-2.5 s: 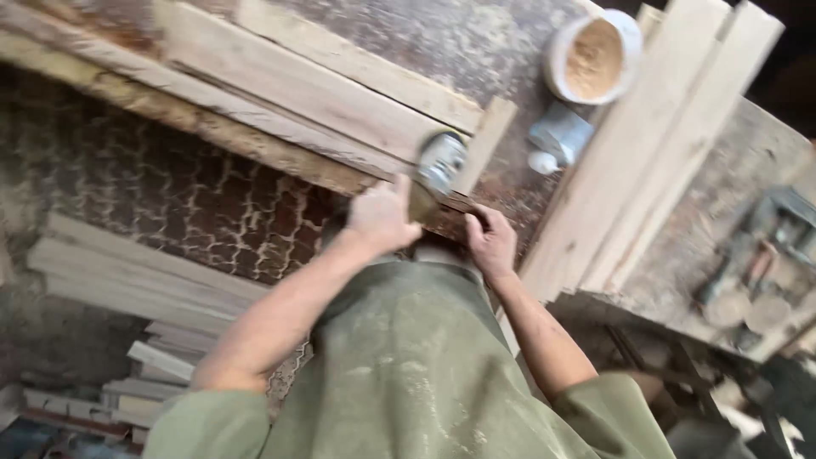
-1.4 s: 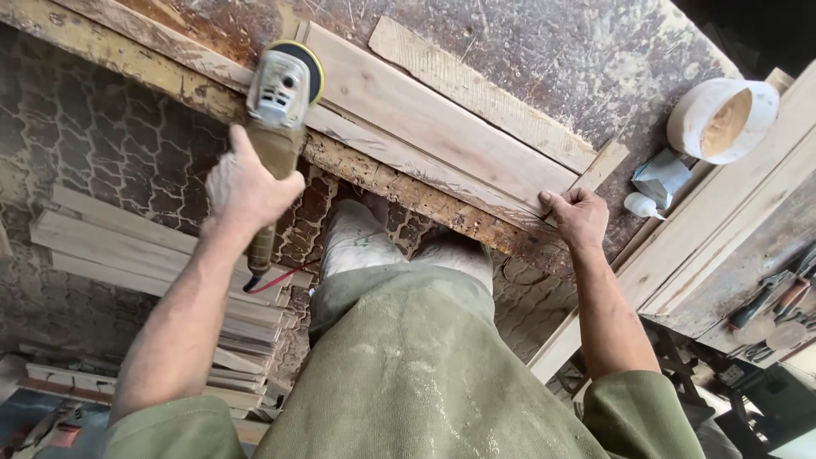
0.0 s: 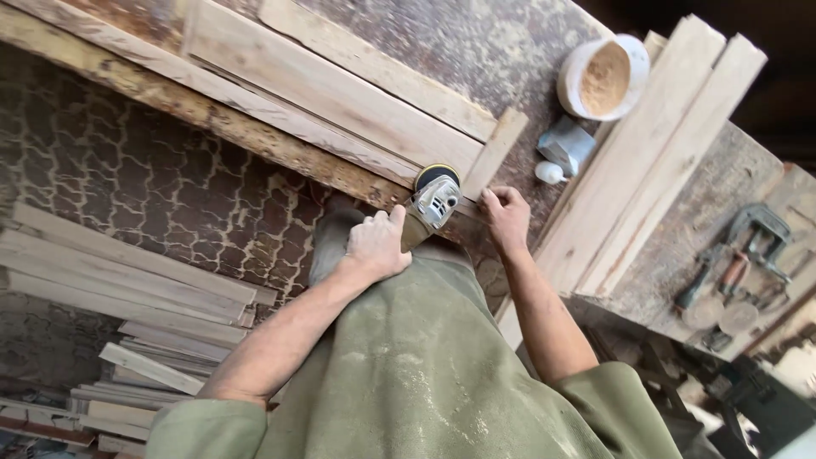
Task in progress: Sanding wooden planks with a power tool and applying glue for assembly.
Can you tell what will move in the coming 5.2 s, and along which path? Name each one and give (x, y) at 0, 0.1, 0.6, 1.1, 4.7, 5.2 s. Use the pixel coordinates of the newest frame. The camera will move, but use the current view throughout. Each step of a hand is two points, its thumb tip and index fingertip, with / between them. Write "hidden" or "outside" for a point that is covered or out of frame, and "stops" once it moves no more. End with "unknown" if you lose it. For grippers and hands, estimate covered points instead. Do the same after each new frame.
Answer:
angle grinder with yellow sanding disc: (418, 219) (395, 208) (250, 119) (447, 189) hidden hidden
pale wooden plank: (676, 168) (676, 168) (676, 168) (676, 168) (676, 168) (793, 152)
left hand: (403, 253)/(391, 212) (380, 238)/(362, 198) (272, 143)/(232, 105) (430, 224)/(416, 184) unknown
right hand: (485, 193)/(488, 193) (482, 194)/(489, 197) (474, 200)/(489, 211) (487, 212)/(494, 211) (419, 171)/(430, 161) (683, 231)/(696, 241)

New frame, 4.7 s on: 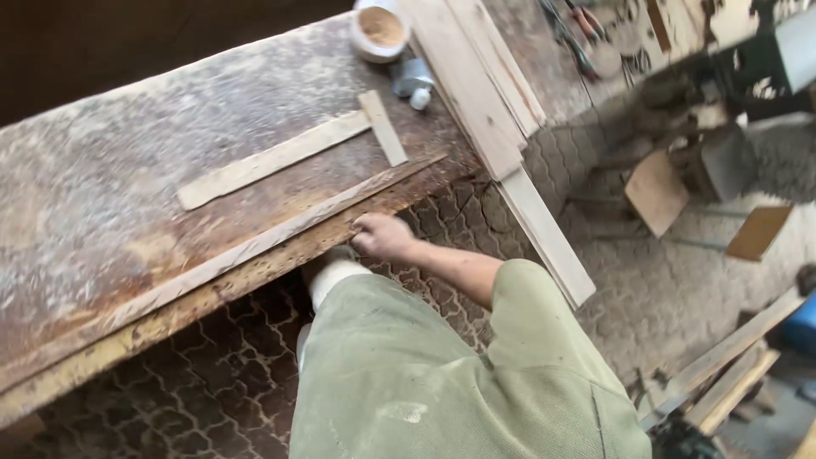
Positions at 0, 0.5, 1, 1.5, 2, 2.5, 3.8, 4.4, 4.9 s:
angle grinder with yellow sanding disc: hidden hidden (370, 323) (317, 312) (244, 365) (191, 344) (146, 339) (111, 291) hidden
pale wooden plank: (500, 61) (512, 7) (528, 23) (373, 69) (250, 177) (256, 201) (262, 212) stops
right hand: (357, 239)/(356, 228) (508, 105)/(522, 101) (510, 95)/(516, 97) (437, 155)/(426, 153) (322, 220)/(292, 215) (297, 228)/(282, 207) (291, 351)/(240, 330) (213, 316)/(198, 294) (391, 231)/(396, 219)

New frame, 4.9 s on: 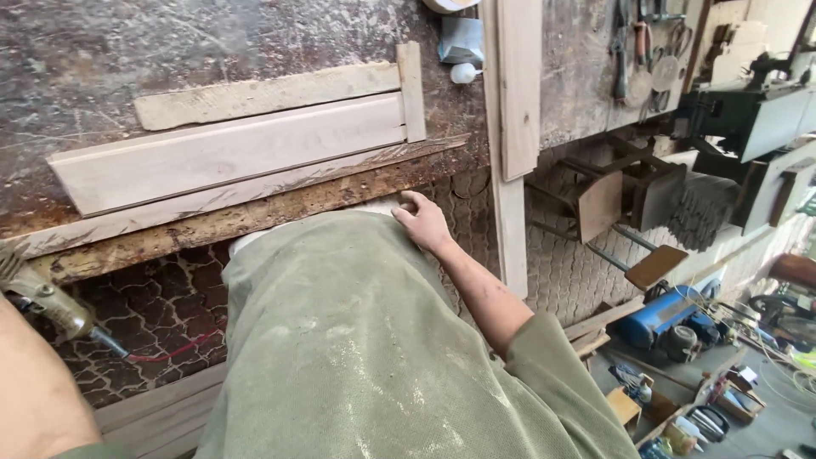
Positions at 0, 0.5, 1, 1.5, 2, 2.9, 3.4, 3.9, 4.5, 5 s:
pale wooden plank: (236, 153) (236, 153) (236, 153) (236, 136) (186, 179) (205, 184) (215, 183) (226, 182) (238, 173) (269, 155)
right hand: (394, 214)/(401, 196) (466, 104)/(489, 79) (466, 82)/(484, 56) (404, 142)/(399, 136) (393, 144)/(400, 138) (396, 151)/(395, 138) (403, 143)/(396, 151) (403, 137)/(395, 149) (407, 147)/(408, 146) (403, 139)/(410, 88)

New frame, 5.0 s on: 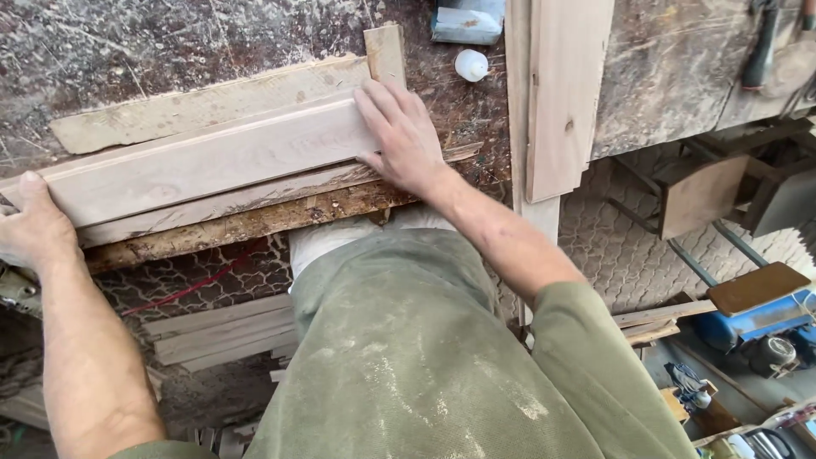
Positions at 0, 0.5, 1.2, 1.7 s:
small white glue bottle: (472, 65) (472, 65) (393, 138) (300, 104)
left hand: (27, 176)/(9, 199) (105, 187)/(54, 194) (422, 134)/(407, 111) (325, 96)/(313, 94)
right hand: (359, 151)/(359, 89) (422, 150)/(430, 126) (434, 93)/(429, 87) unknown

